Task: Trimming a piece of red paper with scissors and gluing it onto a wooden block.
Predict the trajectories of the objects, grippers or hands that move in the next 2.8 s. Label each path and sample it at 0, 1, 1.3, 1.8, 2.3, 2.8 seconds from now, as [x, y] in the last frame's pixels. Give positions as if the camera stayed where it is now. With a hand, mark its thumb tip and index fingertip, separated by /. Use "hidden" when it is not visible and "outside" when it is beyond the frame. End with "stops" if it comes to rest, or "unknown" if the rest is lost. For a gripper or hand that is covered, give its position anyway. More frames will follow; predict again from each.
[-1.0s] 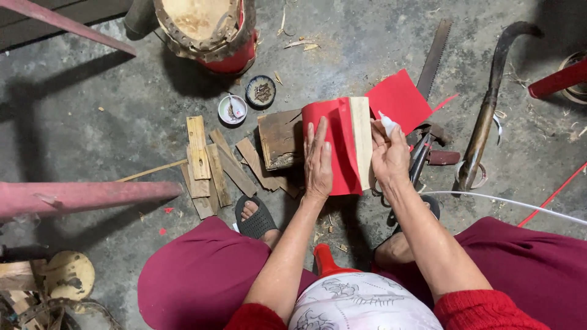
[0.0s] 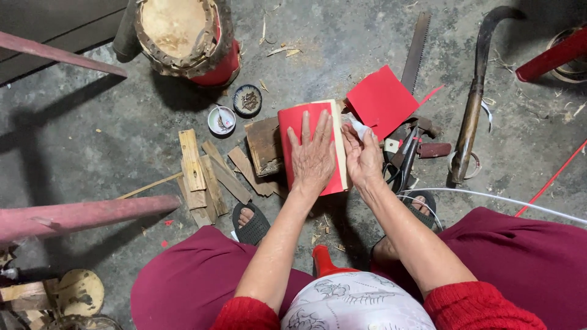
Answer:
wooden block wrapped in red paper: [314, 147] [304, 149] [298, 150] [290, 148] [293, 150] [300, 152]
small white glue bottle: [360, 128] [348, 126] [342, 128] [356, 119] [335, 133] [340, 132]
left hand: [332, 143]/[332, 117] [313, 173]/[307, 169] [285, 191]/[308, 195] [271, 168]/[272, 170] [286, 177]/[263, 193] [309, 174]/[263, 133]
right hand: [368, 129]/[358, 126] [360, 127]/[349, 127] [351, 127]/[341, 128] [370, 118]/[362, 118] [344, 128]/[334, 127] [346, 129]/[334, 126]

